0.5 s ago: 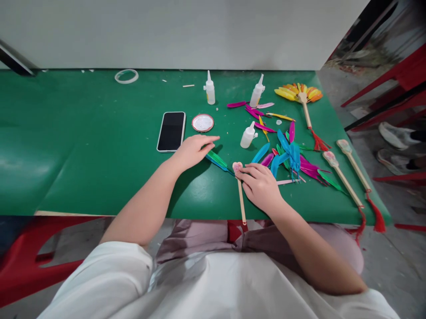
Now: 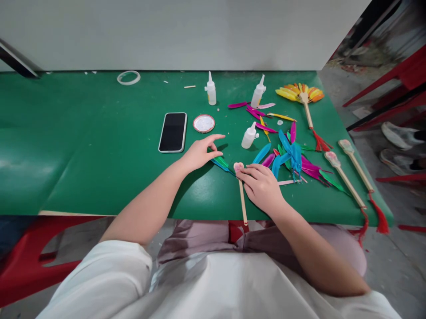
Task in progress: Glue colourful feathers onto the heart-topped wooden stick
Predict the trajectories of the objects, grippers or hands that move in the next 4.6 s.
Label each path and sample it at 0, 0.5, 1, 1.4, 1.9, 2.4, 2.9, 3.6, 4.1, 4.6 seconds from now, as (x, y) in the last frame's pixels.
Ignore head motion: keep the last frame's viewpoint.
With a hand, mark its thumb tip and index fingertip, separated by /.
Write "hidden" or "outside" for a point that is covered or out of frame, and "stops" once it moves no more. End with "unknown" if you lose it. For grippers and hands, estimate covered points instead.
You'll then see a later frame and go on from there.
left hand: (222, 154)/(224, 137) (223, 154)/(225, 139) (218, 143)/(217, 130) (221, 153)/(219, 138) (220, 155)/(221, 138) (220, 156)/(222, 139) (221, 156)/(222, 139) (221, 156)/(222, 140) (221, 156)/(223, 141) (221, 157)/(223, 144)
right hand: (244, 178)/(235, 175) (244, 178)/(236, 175) (243, 178)/(236, 175) (244, 178)/(236, 174) (243, 179)/(236, 174) (242, 177)/(235, 175) (252, 175)/(240, 168) (247, 176)/(237, 174) stops

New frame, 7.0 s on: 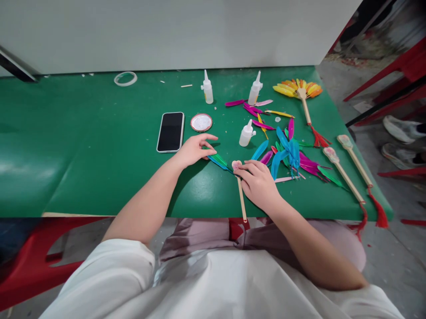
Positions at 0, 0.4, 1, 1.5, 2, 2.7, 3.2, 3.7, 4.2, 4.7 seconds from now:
left hand: (218, 152)/(218, 140) (216, 150)/(217, 136) (214, 150)/(214, 137) (214, 151)/(214, 140) (216, 153)/(216, 141) (216, 153)/(215, 141) (212, 149)/(212, 136) (212, 145)/(211, 135) (214, 153)/(216, 138) (214, 153)/(216, 138)

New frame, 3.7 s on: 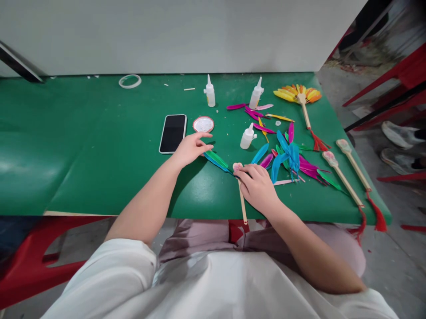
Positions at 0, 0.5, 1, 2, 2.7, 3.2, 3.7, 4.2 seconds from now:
green feather: (217, 159) (217, 159) (217, 159) (218, 159) (217, 159) (207, 150) (209, 152) hidden
left hand: (213, 148)/(213, 138) (216, 155)/(217, 140) (215, 155)/(218, 141) (215, 155)/(218, 142) (215, 152)/(218, 142) (235, 173)/(236, 173) (237, 180)/(235, 179) (231, 166)/(235, 165)

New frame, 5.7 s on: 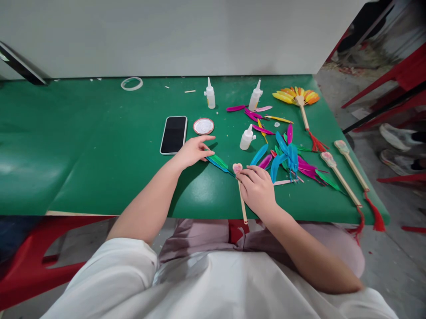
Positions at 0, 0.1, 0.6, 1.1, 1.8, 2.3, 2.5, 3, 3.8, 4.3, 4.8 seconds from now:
green feather: (217, 159) (217, 159) (218, 161) (218, 160) (218, 161) (218, 160) (218, 160) (219, 161) (208, 161) stops
heart-topped wooden stick: (241, 193) (241, 193) (242, 193) (242, 193) (242, 193) (242, 192) (242, 194) (242, 193) (240, 194) (227, 198) (227, 198)
blue feather: hidden hidden hidden hidden hidden hidden hidden (282, 143) (282, 143) (257, 161) (250, 160)
left hand: (215, 154)/(216, 138) (215, 154)/(216, 139) (216, 157)/(218, 142) (216, 157)/(219, 145) (216, 157)/(219, 146) (216, 158)/(220, 147) (216, 157)/(219, 146) (218, 156)/(220, 144) (234, 195)/(242, 193) (220, 194)/(230, 193) (222, 190)/(227, 187)
right hand: (242, 179)/(236, 176) (242, 179)/(235, 176) (242, 180)/(235, 176) (241, 178)/(235, 176) (242, 177)/(236, 180) (241, 177)/(233, 176) (242, 176)/(235, 177) (289, 156)/(286, 151) (275, 160)/(282, 141) (262, 154)/(261, 152) (256, 151)/(253, 152)

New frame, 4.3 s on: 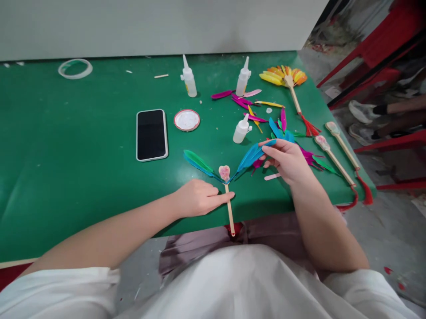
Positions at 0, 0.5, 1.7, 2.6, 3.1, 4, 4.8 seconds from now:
blue feather: (256, 155) (248, 155) (242, 160) stops
left hand: (220, 199)/(231, 195) (223, 194)/(227, 189) (223, 188)/(227, 183) stops
right hand: (262, 147)/(260, 144) (254, 144)/(250, 145) (249, 148)/(246, 144) (255, 143)/(251, 136) (251, 142)/(247, 137) (249, 142)/(248, 134) (249, 143)/(250, 139)

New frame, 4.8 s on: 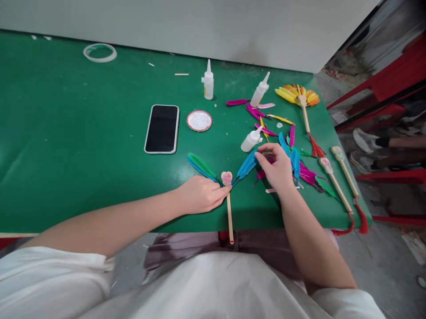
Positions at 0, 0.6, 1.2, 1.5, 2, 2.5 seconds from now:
heart-topped wooden stick: (229, 207) (229, 207) (218, 207) (221, 202) (225, 199) (231, 190)
blue feather: (247, 166) (247, 166) (232, 196) (238, 193) (232, 213) (228, 214)
left hand: (225, 195)/(229, 189) (224, 194)/(230, 188) (225, 195)/(230, 188) (227, 189)/(232, 186) (230, 197)/(232, 191) (232, 201)/(237, 191)
right hand: (257, 154)/(258, 150) (257, 158)/(252, 154) (234, 209)/(220, 205) (272, 147)/(275, 134) (247, 148)/(252, 142) unknown

